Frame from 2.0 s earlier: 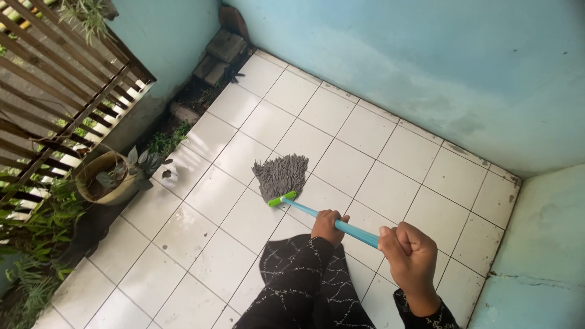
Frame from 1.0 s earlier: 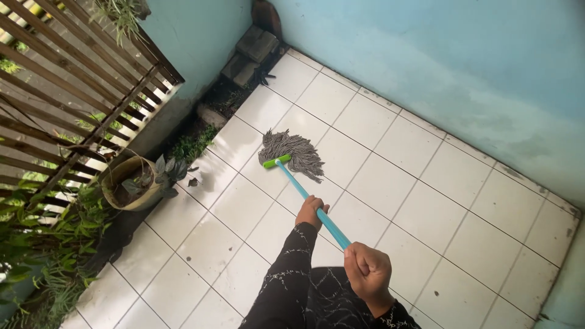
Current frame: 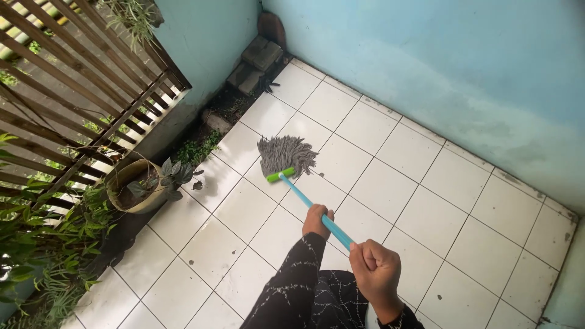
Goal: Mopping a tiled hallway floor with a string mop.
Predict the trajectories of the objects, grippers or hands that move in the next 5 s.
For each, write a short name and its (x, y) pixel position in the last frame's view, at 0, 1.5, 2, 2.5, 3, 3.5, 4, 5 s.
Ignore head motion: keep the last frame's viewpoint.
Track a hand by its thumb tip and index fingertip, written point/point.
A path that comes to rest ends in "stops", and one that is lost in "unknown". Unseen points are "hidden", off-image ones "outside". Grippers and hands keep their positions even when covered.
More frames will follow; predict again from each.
string mop with blue handle: (298, 193) (283, 192) (279, 182) (296, 198) (401, 257) (455, 303) (452, 260) (446, 166)
left hand: (331, 212)/(326, 215) (316, 218)/(311, 216) (309, 210)/(302, 207) (328, 233)/(319, 226) (439, 307)/(418, 299) outside (439, 305)/(430, 300) (422, 205)/(428, 192)
right hand: (353, 244)/(371, 267) (335, 262)/(353, 278) (324, 239)/(318, 234) (356, 265)/(344, 253) outside outside outside (457, 238)/(467, 255)

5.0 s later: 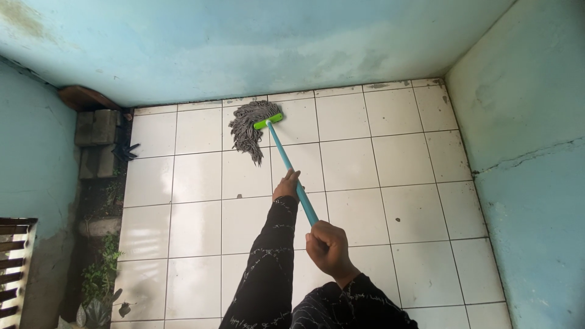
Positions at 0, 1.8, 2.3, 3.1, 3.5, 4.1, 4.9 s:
string mop with blue handle: (282, 152) outside outside outside outside outside (366, 245)
right hand: (309, 234)/(323, 245) outside outside outside outside outside outside

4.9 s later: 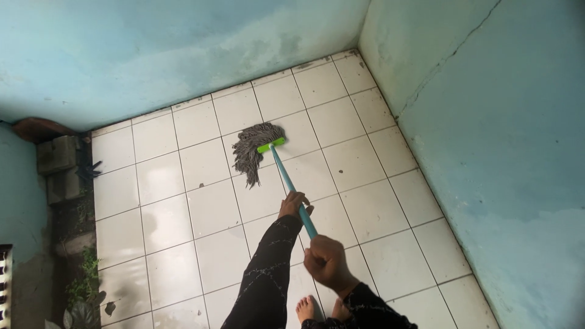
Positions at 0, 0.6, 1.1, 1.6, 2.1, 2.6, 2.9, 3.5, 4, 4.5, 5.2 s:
string mop with blue handle: (282, 171) (313, 212) (366, 273) (384, 296) (381, 261) (377, 199) (372, 169) (377, 174) (402, 219) (449, 279) (443, 241)
left hand: (310, 209)/(306, 206) (344, 257)/(336, 253) (399, 305)/(389, 304) (404, 318)/(394, 326) (393, 292)/(386, 298) (385, 235)/(378, 239) (377, 206)/(372, 210) (384, 212)/(379, 215) (412, 251)/(406, 254) (462, 304)/(453, 306) (447, 291)/(441, 292)
right hand: (307, 251)/(322, 260) (355, 315)/(373, 328) outside outside outside (414, 299)/(438, 317) (404, 253)/(425, 269) (415, 259)/(433, 276) (452, 310)/outside outside outside

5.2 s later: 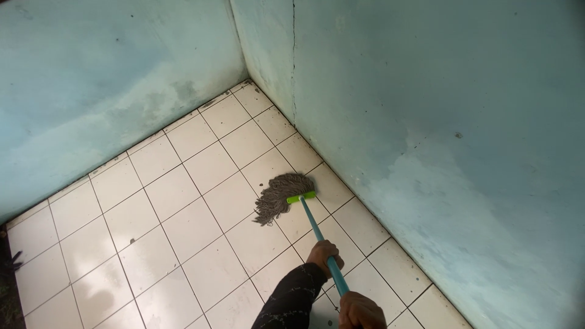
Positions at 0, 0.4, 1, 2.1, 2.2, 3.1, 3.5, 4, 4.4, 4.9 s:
string mop with blue handle: (312, 220) (308, 199) (322, 233) (342, 299) (334, 299) (236, 326) outside outside outside outside
left hand: (338, 260)/(332, 263) (334, 245)/(328, 249) (362, 263)/(356, 267) (388, 320)/(385, 319) (382, 318)/(378, 317) (296, 322)/(295, 322) outside outside outside (233, 311)/(231, 319)
right hand: (334, 310)/(357, 323) (340, 287)/(358, 301) (396, 305)/(406, 328) outside outside outside outside outside outside outside

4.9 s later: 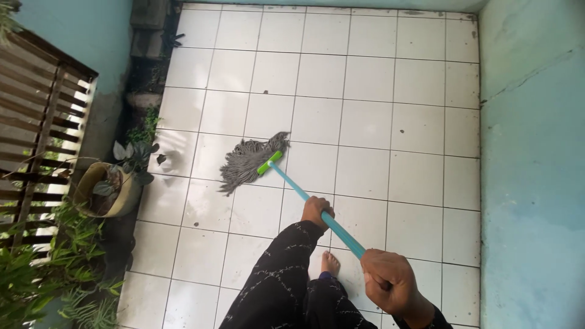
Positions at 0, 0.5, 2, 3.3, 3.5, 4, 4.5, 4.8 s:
string mop with blue handle: (292, 183) (327, 172) (192, 182) outside outside outside (138, 269) (161, 238)
left hand: (329, 210)/(325, 214) (362, 209)/(359, 211) (256, 194)/(254, 197) (171, 300)/(173, 308) (175, 311)/(178, 319) (185, 278)/(186, 287) (210, 238)/(208, 247) (234, 222)/(231, 230)
right hand: (369, 274)/(384, 281) (412, 271)/(432, 287) (256, 241)/(268, 237) (140, 326)/(141, 306) outside/(144, 313) (160, 303)/(165, 287) (187, 273)/(198, 263) (216, 262)/(234, 258)

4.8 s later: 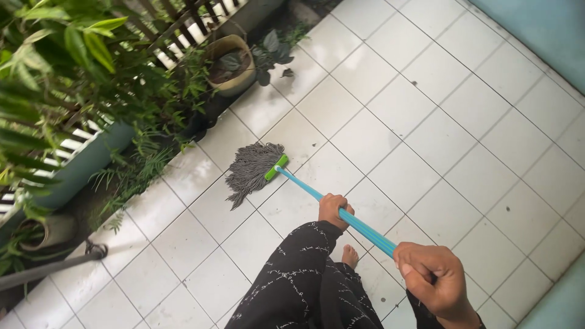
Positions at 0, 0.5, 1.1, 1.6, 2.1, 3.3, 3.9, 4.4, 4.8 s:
string mop with blue handle: (302, 185) (352, 194) (419, 249) (484, 321) outside outside outside outside outside
left hand: (348, 207)/(343, 212) (384, 231)/(377, 233) (434, 289)/(426, 288) outside outside outside outside outside outside
right hand: (404, 267)/(433, 280) (447, 313)/outside outside outside outside outside outside outside outside

